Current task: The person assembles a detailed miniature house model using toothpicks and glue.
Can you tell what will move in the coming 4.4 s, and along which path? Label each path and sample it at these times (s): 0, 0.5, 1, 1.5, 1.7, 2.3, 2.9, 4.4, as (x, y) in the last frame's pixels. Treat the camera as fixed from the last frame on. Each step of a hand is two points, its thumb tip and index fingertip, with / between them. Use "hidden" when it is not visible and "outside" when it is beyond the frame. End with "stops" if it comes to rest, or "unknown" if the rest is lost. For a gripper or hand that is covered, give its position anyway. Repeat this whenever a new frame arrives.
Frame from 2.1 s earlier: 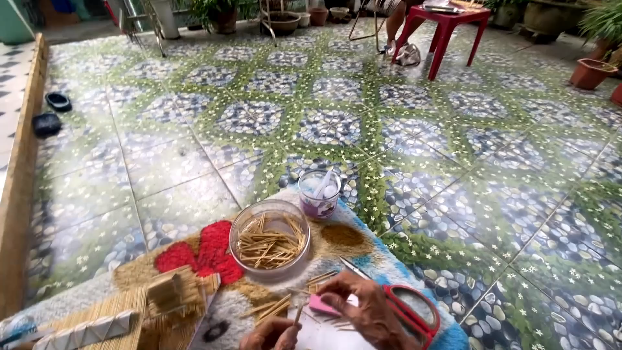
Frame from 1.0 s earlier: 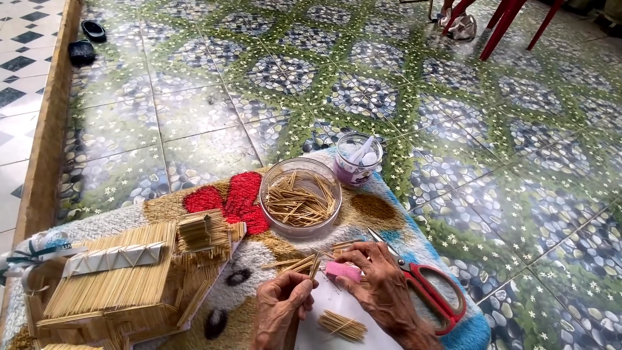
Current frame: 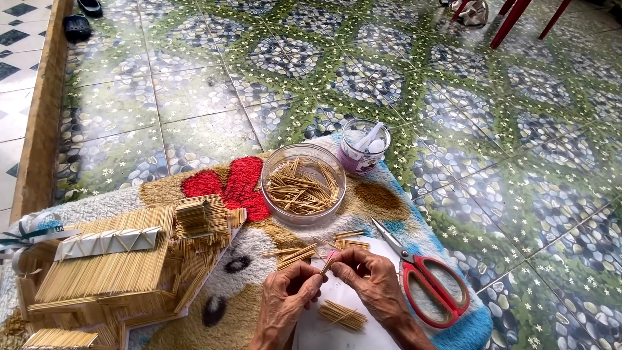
left hand: (323, 281)/(323, 283) (318, 276)/(320, 277) (315, 275)/(317, 271) (325, 284)/(326, 279) stops
right hand: (331, 273)/(329, 264) (329, 276)/(332, 274) (361, 255)/(358, 263) (335, 267)/(339, 269) (338, 267)/(338, 263) (335, 275)/(337, 265) (326, 282)/(327, 274) (338, 276)/(339, 267)

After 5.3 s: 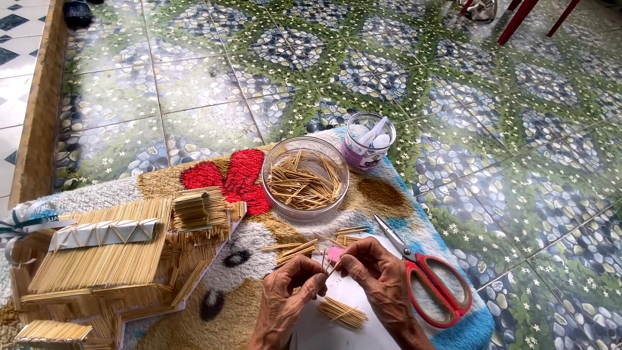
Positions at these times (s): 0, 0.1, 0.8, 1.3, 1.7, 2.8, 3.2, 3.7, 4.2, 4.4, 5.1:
small bunch of toothpicks: (328, 268) (328, 269) (330, 266) (334, 266) (331, 265) (368, 255) (328, 264) (318, 272) (321, 279) stops
left hand: (327, 284)/(324, 279) (329, 285)/(325, 279) (325, 281)/(323, 277) (327, 280)/(325, 275) (326, 279)/(325, 276) (337, 302)/(333, 303) (320, 281)/(319, 265) (316, 280)/(314, 274) (315, 282)/(314, 277) (310, 280)/(312, 275) (318, 283)/(315, 279)
right hand: (343, 266)/(346, 258) (341, 266)/(345, 258) (342, 268)/(341, 259) (346, 267)/(342, 261) (339, 267)/(338, 261) (375, 245)/(374, 239) (335, 282)/(330, 273) (328, 286)/(328, 287) (326, 289)/(326, 288) (322, 291)/(319, 290) (322, 288)/(325, 284)

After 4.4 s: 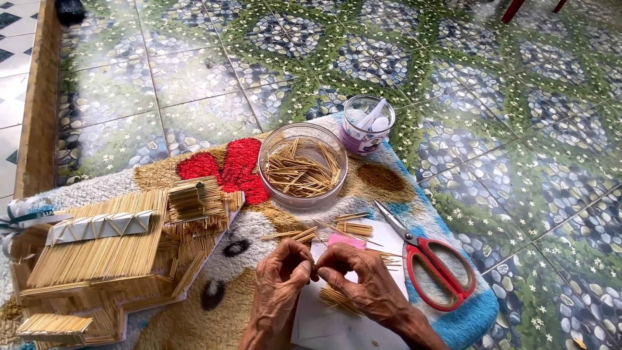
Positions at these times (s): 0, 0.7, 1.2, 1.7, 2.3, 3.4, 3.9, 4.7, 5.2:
left hand: (309, 268)/(311, 262) (316, 271)/(314, 266) (324, 277)/(319, 269) (325, 280)/(319, 273) (324, 282)/(321, 269) (319, 270)/(312, 261) (315, 268)/(313, 261) (309, 263)/(308, 257) (307, 264)/(306, 261)
right hand: (320, 278)/(318, 276) (321, 275)/(323, 271) (324, 276)/(323, 264) (322, 279)/(322, 268) (323, 275)/(323, 264) (316, 277)/(316, 262) (326, 271)/(327, 268) (322, 275)/(325, 270) (320, 277)/(322, 275)

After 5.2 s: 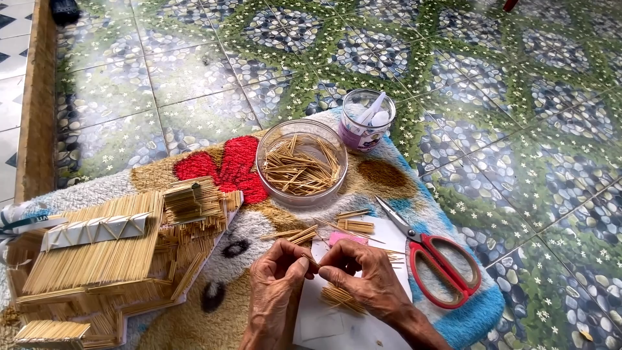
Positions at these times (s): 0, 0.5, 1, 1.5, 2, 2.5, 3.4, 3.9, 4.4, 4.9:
small bunch of toothpicks: (317, 265) (314, 264) (315, 264) (314, 269) (318, 269) (321, 270) (319, 282) (317, 280) (276, 252) (307, 263)
single toothpick: hidden hidden hidden hidden hidden hidden (327, 275) (325, 268) (360, 237) hidden
left hand: (308, 263)/(306, 261) (305, 264)/(309, 260) (312, 267)/(312, 260) (316, 275)/(313, 268) (319, 276)/(315, 265) (318, 277)/(315, 273) (314, 272)/(312, 273) (309, 270)/(307, 267) (268, 255)/(266, 256) (298, 264)/(301, 261)
right hand: (320, 276)/(323, 275) (315, 279)/(320, 278) (316, 275)/(319, 271) (318, 278)/(315, 265) (319, 277)/(321, 260) (324, 271)/(324, 259) (331, 264)/(335, 262) (327, 260)/(330, 260) (377, 231)/(379, 227) (334, 254)/(333, 243)

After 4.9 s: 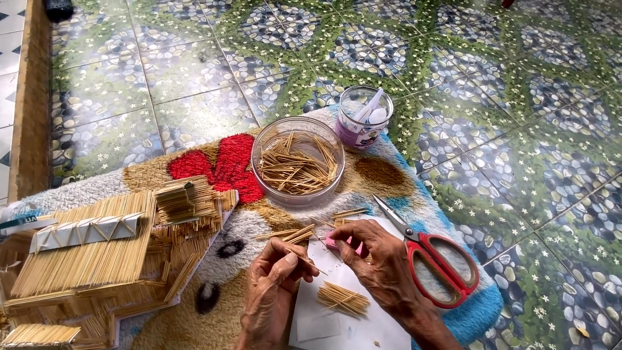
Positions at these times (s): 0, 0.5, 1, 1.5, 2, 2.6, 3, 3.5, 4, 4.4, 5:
pink rectangular block: (343, 242) (343, 242) (343, 242) (343, 242) (343, 242) (343, 242) (343, 242) (343, 242) (336, 227) (337, 220) (337, 220)
small bunch of toothpicks: (304, 260) (311, 259) (309, 258) (313, 253) (308, 249) (315, 253) (312, 249) (303, 243) (292, 241) (296, 242) (303, 249)
left hand: (294, 260)/(298, 257) (309, 262)/(307, 262) (309, 264)/(308, 261) (319, 272)/(311, 253) (319, 270)/(311, 244) (322, 269)/(312, 250) (317, 262)/(312, 251) (308, 255)/(303, 250) (298, 251)/(291, 242) (300, 251)/(294, 242) (309, 254)/(307, 250)
right hand: (332, 250)/(330, 239) (315, 272)/(318, 265) (314, 268)/(317, 267) (319, 256)/(316, 260) (315, 265)/(315, 256) (332, 253)/(335, 254) (334, 248)/(331, 232) (355, 228)/(359, 228) (339, 243)/(340, 237) (323, 245)/(327, 243) (302, 247)/(304, 240)

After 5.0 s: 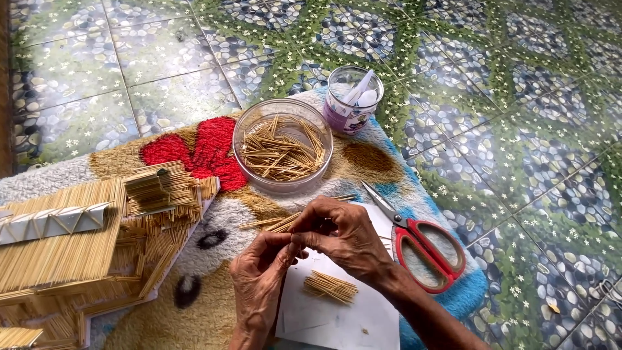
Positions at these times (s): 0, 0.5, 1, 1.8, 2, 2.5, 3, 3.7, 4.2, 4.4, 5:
right hand: (293, 242)/(295, 234) (338, 241)/(343, 216) (331, 235)/(333, 231) (304, 243)/(302, 232) (300, 243)/(298, 233) (301, 245)/(301, 239) (337, 234)/(330, 222) (341, 245)/(341, 239) (323, 237)/(321, 221) (300, 245)/(303, 235) (358, 257)/(357, 253)

